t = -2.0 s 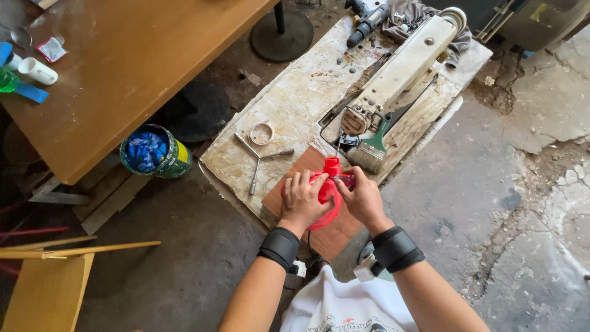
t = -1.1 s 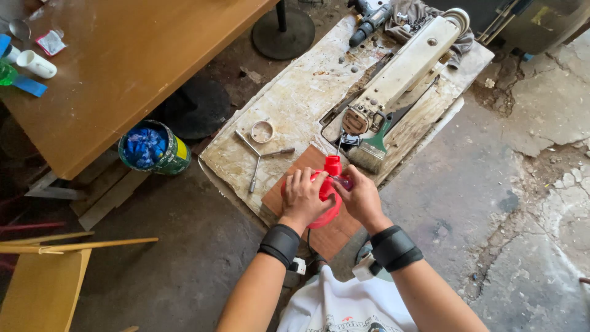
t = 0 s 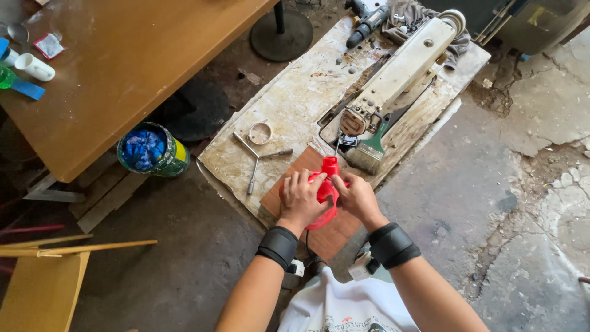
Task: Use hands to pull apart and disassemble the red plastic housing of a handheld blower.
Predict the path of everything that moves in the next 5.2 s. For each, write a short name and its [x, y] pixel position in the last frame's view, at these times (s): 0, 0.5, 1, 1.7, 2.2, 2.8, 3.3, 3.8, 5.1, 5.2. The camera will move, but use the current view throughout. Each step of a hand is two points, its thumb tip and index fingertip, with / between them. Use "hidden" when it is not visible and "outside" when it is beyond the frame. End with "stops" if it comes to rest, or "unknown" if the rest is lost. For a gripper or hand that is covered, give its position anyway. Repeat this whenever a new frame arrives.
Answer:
small red-handled screwdriver: [341, 183] [340, 183] [339, 182] [337, 184] [329, 177] [328, 177] [327, 178] stops
right hand: [333, 178]/[338, 185] [336, 184]/[341, 171] [334, 181]/[337, 178] [334, 189]/[336, 179] [324, 178]/[329, 175] [325, 180]/[332, 179] [325, 180]/[330, 179] [324, 184]/[332, 181] [325, 185]/[328, 179] [324, 186]/[327, 178]

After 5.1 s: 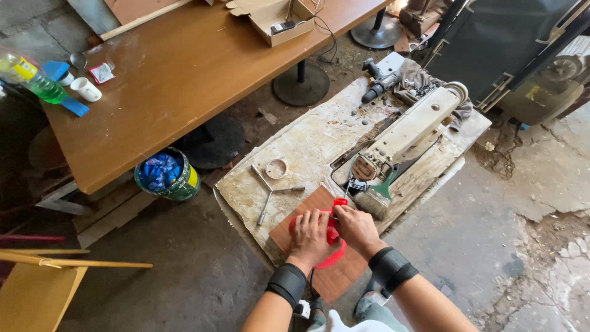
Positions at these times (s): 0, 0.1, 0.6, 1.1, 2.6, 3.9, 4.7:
red plastic handheld blower: [325, 235] [326, 236] [322, 235] [320, 236] [334, 233] [346, 235] [344, 233]
small red-handled screwdriver: [336, 219] [336, 219] [354, 218] [299, 144] [379, 234] [367, 257] [372, 255]
left hand: [337, 239]/[328, 217] [338, 240]/[328, 217] [336, 236]/[324, 216] [331, 245]/[321, 222] [331, 221]/[320, 206] [349, 219]/[341, 208] [350, 218]/[341, 209]
right hand: [335, 222]/[338, 216] [334, 222]/[337, 215] [348, 221]/[351, 214] [296, 148]/[297, 146] [375, 237]/[378, 227] [362, 254]/[363, 259] [365, 251]/[364, 260]

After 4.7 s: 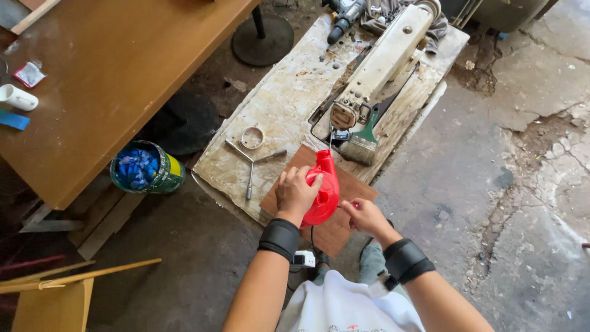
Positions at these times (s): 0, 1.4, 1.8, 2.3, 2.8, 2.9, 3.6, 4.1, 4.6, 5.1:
right hand: [344, 203]/[346, 211] [344, 205]/[345, 211] [344, 202]/[346, 209] [346, 207]/[348, 205] [344, 205]/[345, 215] [346, 203]/[347, 213] [346, 200]/[346, 218] [346, 207]/[351, 209] [343, 202]/[348, 223] [347, 200]/[349, 217]

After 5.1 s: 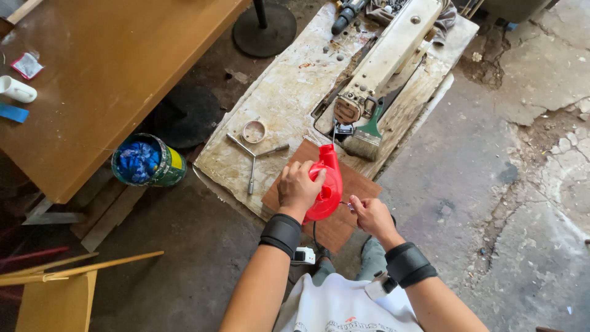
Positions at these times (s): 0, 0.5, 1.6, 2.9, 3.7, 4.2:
right hand: [352, 196]/[354, 213] [347, 196]/[352, 210] [352, 198]/[354, 214] [348, 198]/[352, 212] [348, 199]/[352, 213] [347, 196]/[352, 200]

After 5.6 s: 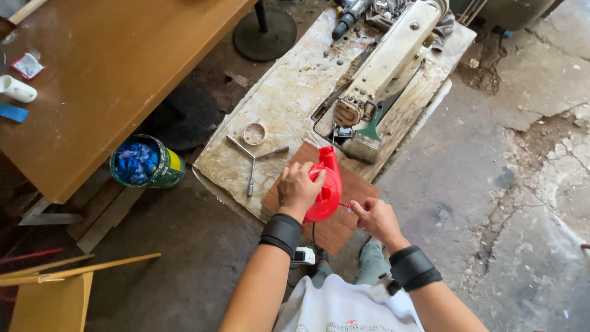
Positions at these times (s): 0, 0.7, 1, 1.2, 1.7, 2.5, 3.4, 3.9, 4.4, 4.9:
red plastic handheld blower: [322, 189] [321, 191] [321, 190] [321, 190] [321, 188] [323, 189] [322, 189] [319, 186] [318, 200] [321, 181]
small red-handled screwdriver: [351, 207] [354, 203] [359, 201] [358, 207] [350, 203] [360, 207] [355, 201] [341, 213] [344, 224] [356, 209]
left hand: [323, 171]/[312, 165] [322, 171]/[313, 165] [323, 170]/[312, 164] [322, 170]/[312, 165] [322, 170]/[312, 165] [324, 170]/[313, 164] [323, 170]/[312, 164] [318, 169]/[305, 165] [323, 187]/[302, 181] [322, 171]/[299, 170]
right hand: [351, 202]/[360, 215] [348, 205]/[352, 202] [355, 203]/[361, 200] [352, 204]/[358, 207] [353, 196]/[357, 212] [355, 203]/[359, 207] [349, 204]/[353, 201] [339, 216]/[344, 212] [343, 229]/[346, 219] [353, 215]/[354, 207]

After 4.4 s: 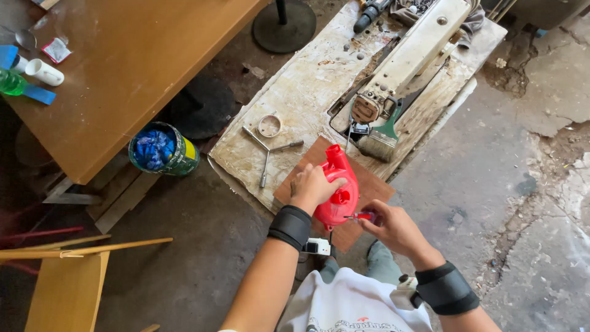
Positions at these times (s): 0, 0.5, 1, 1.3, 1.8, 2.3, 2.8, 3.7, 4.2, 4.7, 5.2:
red plastic handheld blower: [336, 192] [342, 173] stops
small red-handled screwdriver: [362, 217] [375, 204] [371, 206] stops
left hand: [344, 179]/[322, 171] [343, 163]/[320, 160] stops
right hand: [361, 222]/[364, 212] [372, 209]/[373, 201] [369, 208]/[370, 207] [367, 208]/[369, 207] [368, 207]/[368, 214] [368, 208]/[369, 211] [371, 209]/[376, 203] [366, 204]/[376, 213] [372, 212]/[369, 202] [368, 204]/[373, 208] [366, 209]/[369, 206]

